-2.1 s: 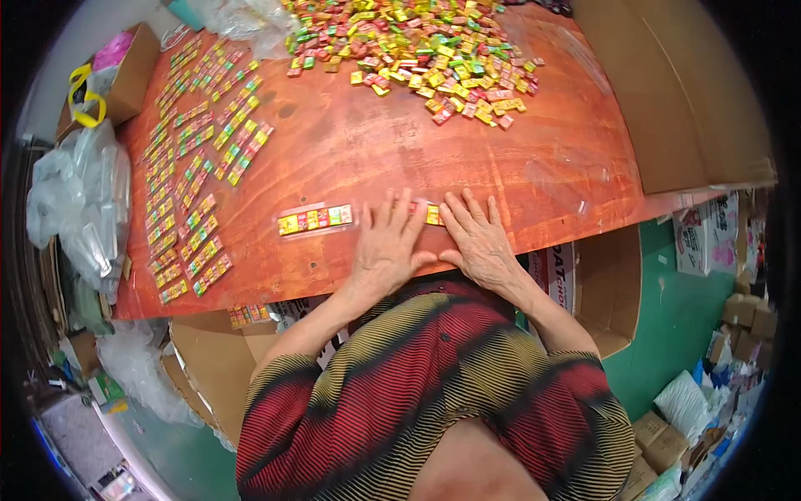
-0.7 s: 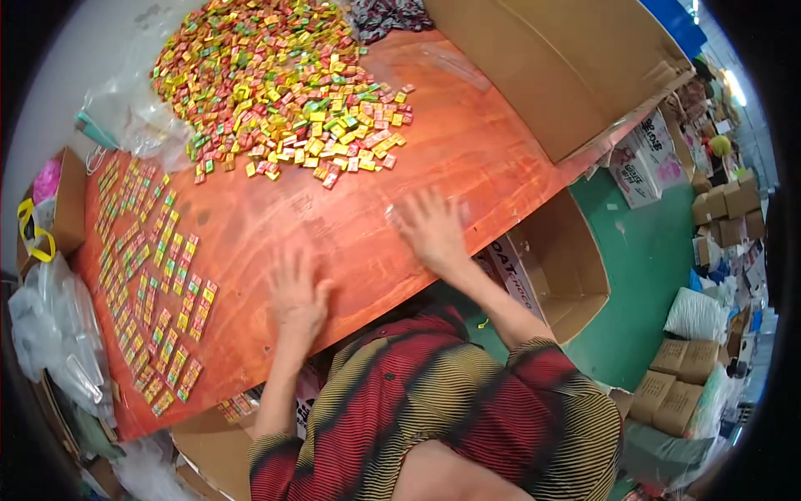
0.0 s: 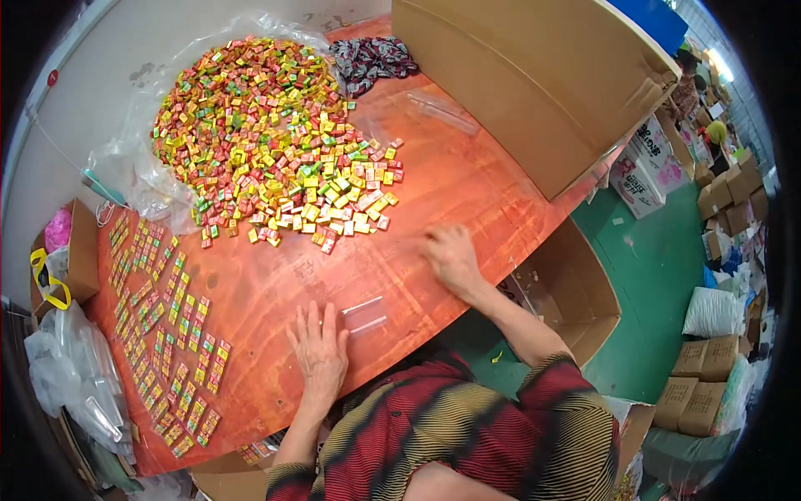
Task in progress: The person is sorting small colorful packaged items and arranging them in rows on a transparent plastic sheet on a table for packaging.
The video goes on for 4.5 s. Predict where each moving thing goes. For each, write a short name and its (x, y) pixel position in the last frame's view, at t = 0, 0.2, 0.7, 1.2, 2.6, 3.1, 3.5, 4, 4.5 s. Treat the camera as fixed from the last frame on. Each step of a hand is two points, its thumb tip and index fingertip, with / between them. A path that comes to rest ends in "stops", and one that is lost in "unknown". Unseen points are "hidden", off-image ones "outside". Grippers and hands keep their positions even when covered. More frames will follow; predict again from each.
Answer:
clear plastic tray: (349, 321) (345, 328) (351, 338) (340, 342) (335, 339) (335, 334) (334, 328) (317, 328) (304, 337)
clear plastic tray: (429, 243) (398, 249) (401, 259) (401, 259) (401, 259) (401, 259) (401, 259) (401, 259) (399, 284)
clear plastic tray: hidden hidden hidden (436, 232) (436, 232) (436, 232) (436, 232) (434, 234) (429, 252)
clear plastic tray: hidden hidden hidden hidden hidden (406, 105) (468, 161) stops
left hand: (345, 334)/(333, 308) (350, 341)/(338, 314) (355, 351)/(341, 327) (338, 354)/(322, 336) (337, 350)/(320, 329) (335, 346)/(319, 327) (331, 342)/(317, 322) (369, 328)/(352, 295) (391, 296)/(387, 269)
right hand: (428, 253)/(423, 241) (390, 231)/(390, 215) (392, 123)/(395, 124) (401, 124)/(411, 123) (374, 138)/(381, 137) (403, 125)/(402, 118) (465, 174)/(464, 168) (419, 234)/(420, 199) (445, 202)/(442, 191)

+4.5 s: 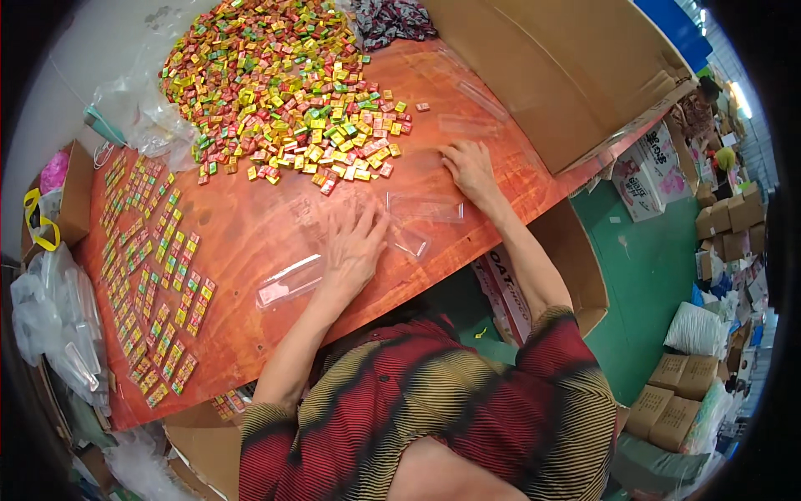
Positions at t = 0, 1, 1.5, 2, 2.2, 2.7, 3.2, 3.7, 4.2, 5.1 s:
clear plastic tray: (393, 234) (369, 250) (365, 256) (364, 255) (364, 255) (364, 255) (375, 252) (384, 248) stops
clear plastic tray: (453, 159) (448, 183) stops
clear plastic tray: (471, 127) (470, 159) (472, 163) (476, 161) (477, 162) (470, 166) stops
small yellow packet: hidden hidden hidden hidden hidden hidden hidden hidden (304, 229) (259, 226)
left hand: (384, 248)/(382, 220) (375, 268)/(362, 267) (367, 274)/(359, 272) (319, 286)/(313, 273) (300, 292)/(294, 280) (304, 286)/(297, 272) (319, 300)/(308, 282) (250, 155)/(232, 145) (291, 221)/(291, 201) (278, 236)/(272, 226)
right hand: (448, 163)/(445, 152) (471, 171)/(471, 166) (435, 221)/(436, 214) (481, 172)/(482, 166) (483, 171)/(484, 167) (450, 202)/(449, 185) (413, 256)/(401, 239) (346, 182)/(347, 142) (344, 186)/(331, 177) (289, 214)/(295, 206)

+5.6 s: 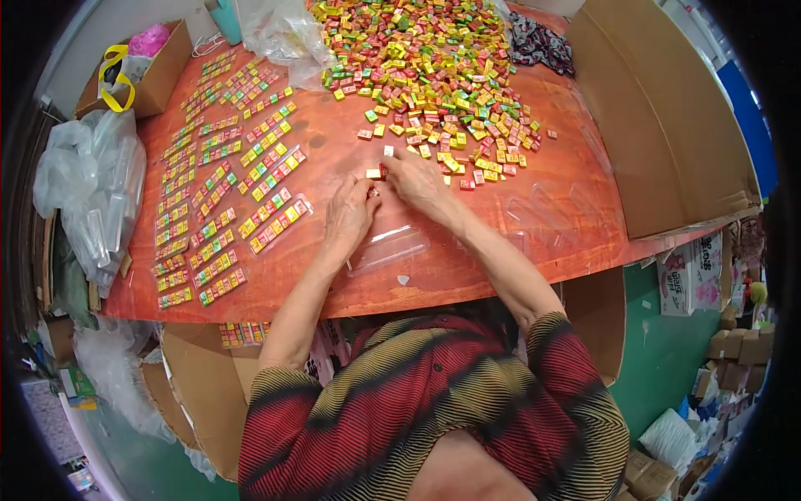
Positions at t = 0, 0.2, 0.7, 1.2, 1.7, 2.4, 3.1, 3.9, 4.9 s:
small red packet: (384, 172) (387, 178) (400, 188) (396, 189) (367, 198) hidden hidden hidden hidden
small green packet: hidden hidden (406, 183) (410, 189) (397, 189) (396, 197) hidden hidden hidden
left hand: (377, 198)/(372, 187) (378, 202)/(374, 190) (404, 206)/(402, 179) (397, 204)/(397, 178) (377, 209)/(373, 188) (410, 210)/(409, 180) (428, 205)/(428, 184) (429, 210)/(428, 188) (427, 209)/(434, 187)
right hand: (397, 176)/(395, 170) (397, 187)/(396, 178) (413, 196)/(410, 181) (419, 200)/(417, 180) (404, 200)/(402, 178) (445, 187)/(443, 180) (454, 196)/(457, 192) (466, 191)/(470, 185) (452, 209)/(451, 186)

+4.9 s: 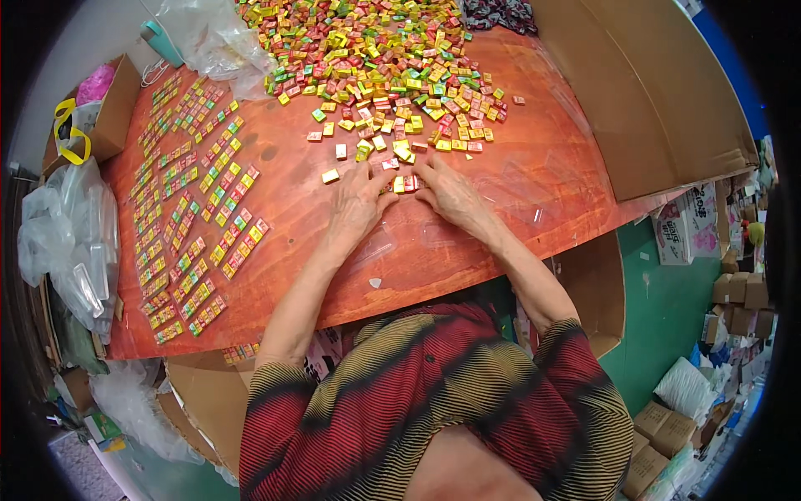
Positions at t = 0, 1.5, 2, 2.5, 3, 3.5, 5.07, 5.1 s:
clear plastic tray: (359, 250) (317, 279) (250, 287) stops
clear plastic tray: (462, 227) (462, 227) (411, 238) stops
small yellow packet: (330, 175) (330, 175) (330, 175) (362, 162) (365, 197) (357, 201) hidden hidden
small red and white packet: (390, 164) (390, 164) (390, 164) (381, 171) (372, 179) (369, 179) hidden hidden
left hand: (395, 199)/(398, 175) (360, 288)/(339, 254) (277, 286)/(263, 262) (382, 181)/(377, 153) (370, 210)/(366, 191) (360, 210)/(353, 198) (384, 213)/(384, 192) (382, 214)/(381, 194)
right hand: (421, 194)/(416, 170) (387, 263)/(380, 230) (397, 233)/(391, 208) (404, 176)/(392, 166) (392, 202)/(392, 187) (380, 181)/(382, 172) (410, 189)/(408, 183) (402, 193)/(400, 185)

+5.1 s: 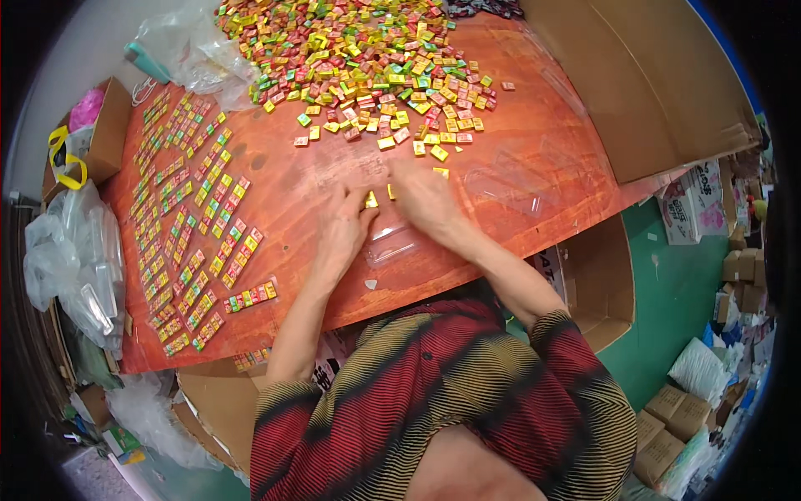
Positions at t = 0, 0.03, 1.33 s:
left hand: (379, 212)/(377, 192) (376, 214)/(374, 193) (404, 206)/(401, 183)
right hand: (403, 187)/(400, 180) (396, 191)/(393, 183) (436, 172)/(442, 159)

